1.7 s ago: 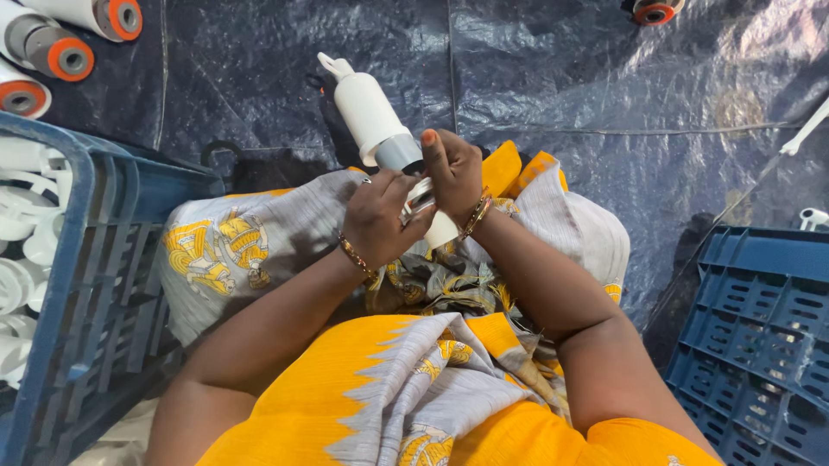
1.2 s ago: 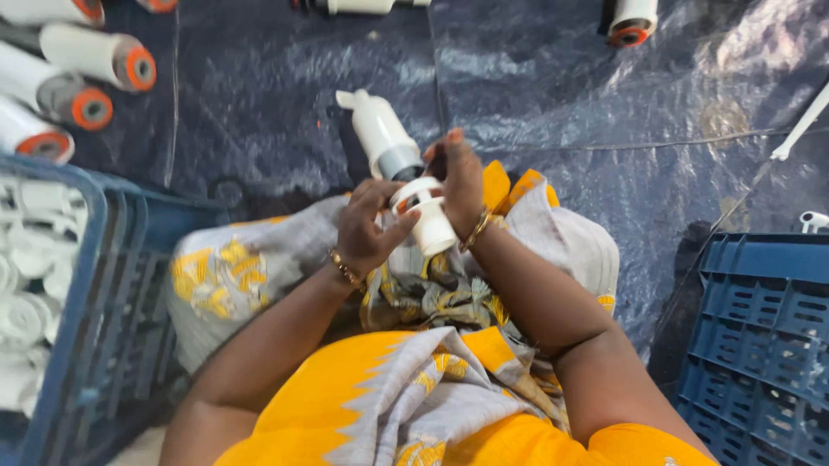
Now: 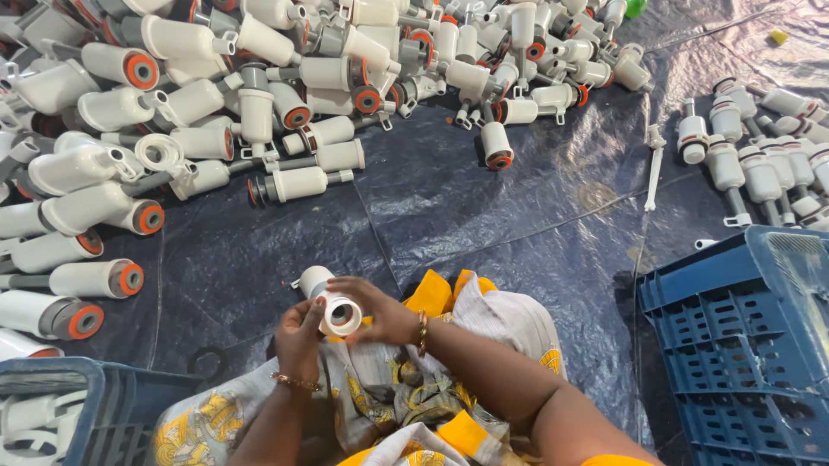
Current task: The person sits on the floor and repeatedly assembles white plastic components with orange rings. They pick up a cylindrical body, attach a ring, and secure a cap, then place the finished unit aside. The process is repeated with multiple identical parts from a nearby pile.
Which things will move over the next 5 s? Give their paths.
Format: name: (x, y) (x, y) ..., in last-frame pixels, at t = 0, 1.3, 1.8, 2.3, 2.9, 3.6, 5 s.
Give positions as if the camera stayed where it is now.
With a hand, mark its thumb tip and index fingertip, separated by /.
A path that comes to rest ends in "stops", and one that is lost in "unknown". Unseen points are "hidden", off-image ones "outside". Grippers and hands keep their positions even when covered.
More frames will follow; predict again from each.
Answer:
white cylindrical valve body with grey neck and orange ring: (317, 283) (316, 296) (322, 293) (309, 285) (323, 285) (327, 295) (342, 285)
white slotted plastic cap: (341, 313) (350, 294) (343, 311) (335, 304) (366, 329) (380, 337) (384, 335)
left hand: (327, 298)/(330, 299) (316, 312)/(332, 305) (316, 315)/(330, 309) (307, 311)/(317, 301) (353, 330)/(344, 318) (379, 323)/(367, 312) (378, 336)/(365, 317)
right hand: (343, 334)/(330, 289) (343, 315)/(353, 279) (338, 336)/(338, 289) (345, 324)/(343, 293) (374, 277)/(354, 288) (370, 267)/(369, 288) (394, 260)/(378, 285)

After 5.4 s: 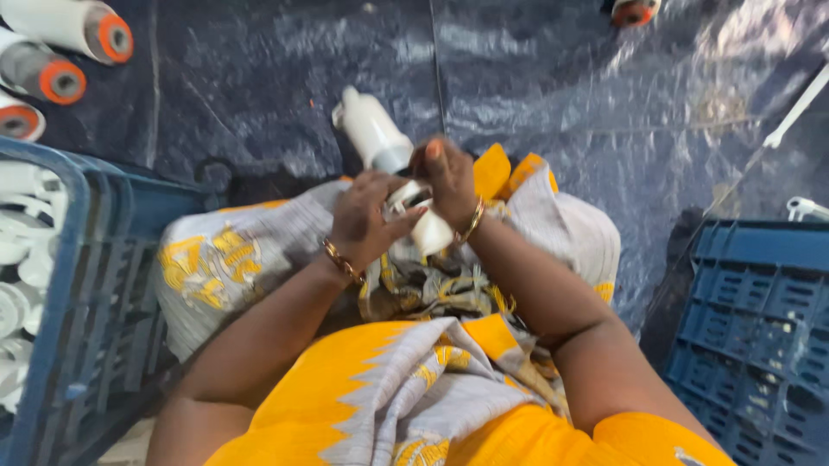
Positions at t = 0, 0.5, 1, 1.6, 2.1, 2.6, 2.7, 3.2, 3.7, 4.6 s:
white cylindrical valve body with grey neck and orange ring: (372, 131) (367, 154) (341, 118) (375, 138) (338, 147) (346, 152) (341, 156) (377, 146) (229, 62) (376, 134)
white slotted plastic cap: (420, 217) (404, 225) (370, 158) (439, 132) (393, 159) (404, 155) (412, 156) (447, 132) (531, 60) (437, 124)
left hand: (420, 217)/(405, 193) (408, 205)/(393, 193) (352, 135)/(354, 129) (359, 140)/(368, 129) (384, 151)/(379, 144) (382, 147)/(382, 148) (378, 141)/(384, 145) (344, 128)/(355, 126) (173, 68)/(185, 59) (365, 124)/(374, 110)
right hand: (432, 147)/(414, 163) (379, 154)/(386, 180) (376, 164)/(375, 120) (466, 117)/(435, 109) (401, 168)/(400, 126) (431, 124)/(399, 119) (432, 122)/(394, 131) (474, 122)/(427, 108) (528, 62)/(474, 42) (488, 103)/(441, 84)

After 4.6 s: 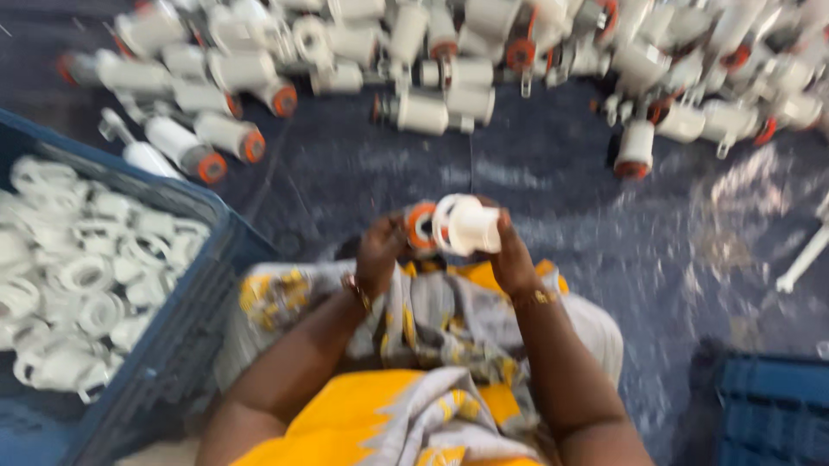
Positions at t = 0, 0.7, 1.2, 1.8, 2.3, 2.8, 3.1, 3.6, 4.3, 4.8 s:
white cylindrical valve body with grey neck and orange ring: (417, 227) (401, 236) (395, 228) (404, 233) (402, 232) (397, 214) (398, 217) (411, 226) (420, 222) (411, 242)
white slotted plastic cap: (466, 225) (448, 242) (432, 240) (429, 243) (432, 245) (420, 239) (420, 237) (427, 288) (439, 274) (429, 316)
left hand: (410, 218)/(418, 210) (431, 249)/(429, 250) (424, 235)/(415, 243) (419, 237)/(422, 226) (415, 237)/(417, 229) (407, 229)/(398, 211) (410, 230)/(401, 206) (432, 262)/(424, 233) (436, 275)/(430, 253) (427, 299)/(416, 290)
right hand: (506, 212)/(473, 198) (481, 227)/(454, 217) (455, 236)/(439, 224) (445, 242)/(436, 227) (437, 241)/(435, 225) (424, 250)/(428, 228) (420, 250)/(426, 226) (426, 227)/(420, 230) (451, 203)/(441, 223) (428, 254)/(424, 265)

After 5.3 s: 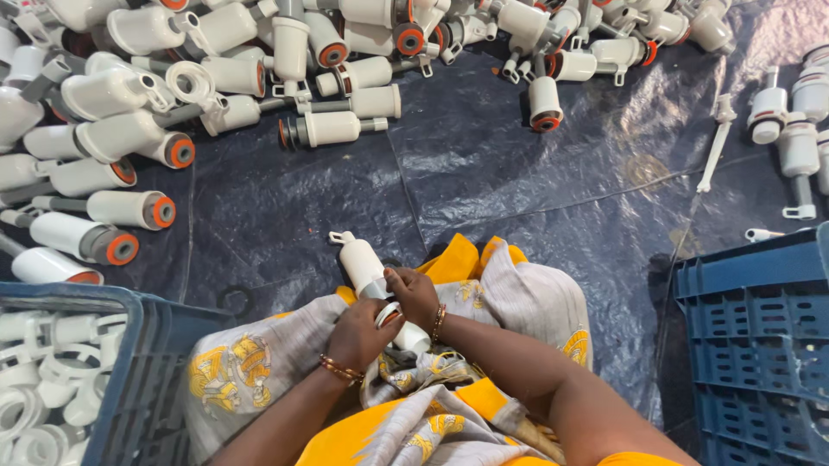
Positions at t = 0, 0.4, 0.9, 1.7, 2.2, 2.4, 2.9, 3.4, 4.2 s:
white cylindrical valve body with grey neck and orange ring: (363, 267) (367, 268) (372, 267) (371, 248) (362, 261) (366, 264) (365, 229) (363, 223) (368, 261)
white slotted plastic cap: (403, 330) (418, 345) (430, 335) (356, 305) (292, 246) (289, 248) (335, 264) (322, 279) (336, 301)
left hand: (400, 322)/(386, 314) (419, 344)/(400, 328) (430, 334)/(408, 318) (326, 300)/(333, 283) (295, 259)/(272, 240) (252, 257)/(266, 245) (284, 238)/(293, 235) (296, 247)/(322, 246) (337, 277)/(313, 255)
right hand: (383, 267)/(384, 283) (399, 290)/(402, 301) (420, 267)/(412, 286) (382, 277)/(384, 220) (357, 290)/(370, 249) (362, 257)/(381, 242) (339, 215)/(366, 213) (351, 244)/(363, 192) (363, 299)/(345, 257)

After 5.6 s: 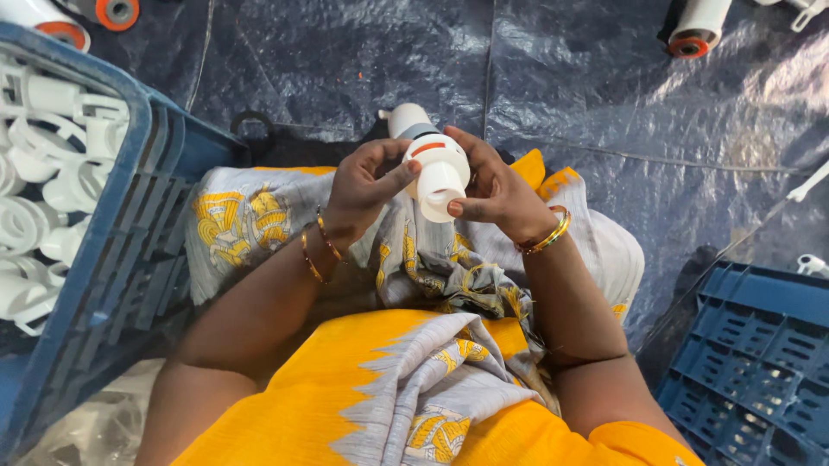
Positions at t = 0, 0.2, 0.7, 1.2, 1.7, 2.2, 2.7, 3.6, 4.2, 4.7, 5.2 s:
white cylindrical valve body with grey neck and orange ring: (411, 126) (408, 126) (410, 124) (395, 103) (419, 83) (401, 92) (405, 130) (411, 139) (405, 143) stops
white slotted plastic cap: (438, 173) (436, 173) (428, 170) (413, 150) (417, 161) (387, 170) (400, 211) (425, 228) (422, 238) (372, 157) (338, 146)
left hand: (409, 169)/(415, 149) (415, 166)/(413, 148) (410, 158)/(399, 130) (388, 139)/(376, 126) (395, 158)/(393, 117) (365, 166)/(368, 146) (392, 194)/(395, 168) (428, 212)/(414, 198) (420, 223)/(413, 200) (365, 139)/(375, 130) (313, 101)/(342, 103)
right hand: (452, 207)/(447, 130) (447, 207)/(443, 135) (437, 209)/(440, 141) (414, 183)/(418, 145) (410, 207)/(429, 131) (423, 132)/(417, 90) (404, 138)/(402, 130) (424, 151)/(422, 162) (421, 158)/(417, 175) (414, 165)/(430, 104) (394, 173)/(417, 119)

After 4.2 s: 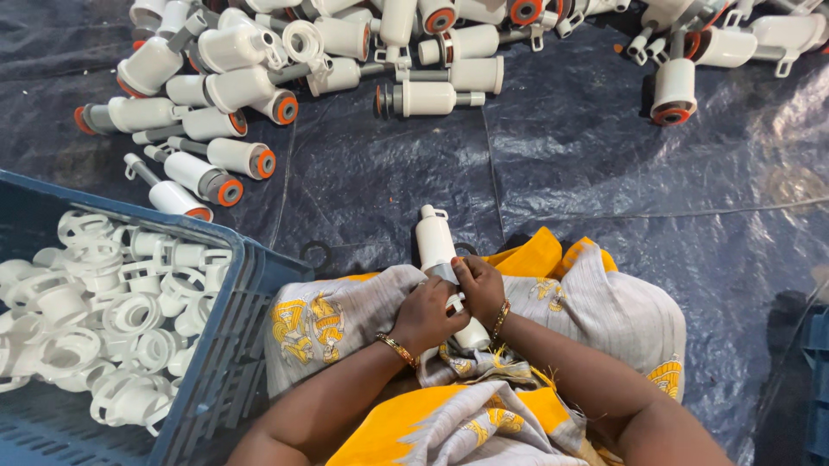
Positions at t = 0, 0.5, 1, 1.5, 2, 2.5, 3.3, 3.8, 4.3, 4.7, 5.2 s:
white cylindrical valve body with grey neck and orange ring: (437, 243) (437, 250) (433, 248) (427, 243) (421, 247) (413, 262) (429, 255) (431, 256) (440, 262) (433, 248) (435, 287)
white slotted plastic cap: (466, 325) (407, 258) (379, 255) (361, 232) (364, 228) (353, 241) (374, 232) (371, 232) (381, 237) (378, 221) (353, 223)
left hand: (462, 311)/(452, 291) (397, 245)/(407, 237) (355, 225)/(378, 222) (323, 221)/(355, 205) (328, 221)/(324, 198) (335, 222)/(328, 203) (365, 210)/(356, 200) (369, 213)/(359, 202) (380, 221)/(372, 207) (378, 209)/(373, 196) (310, 199)/(331, 183)
right hand: (451, 253)/(452, 269) (448, 260)/(451, 209) (431, 270)/(442, 222) (425, 276)/(446, 225) (424, 281)/(445, 230) (415, 297)/(430, 237) (426, 291)/(442, 238) (434, 294)/(441, 243) (440, 295)/(452, 243) (438, 281)/(442, 238) (457, 313)/(450, 280)

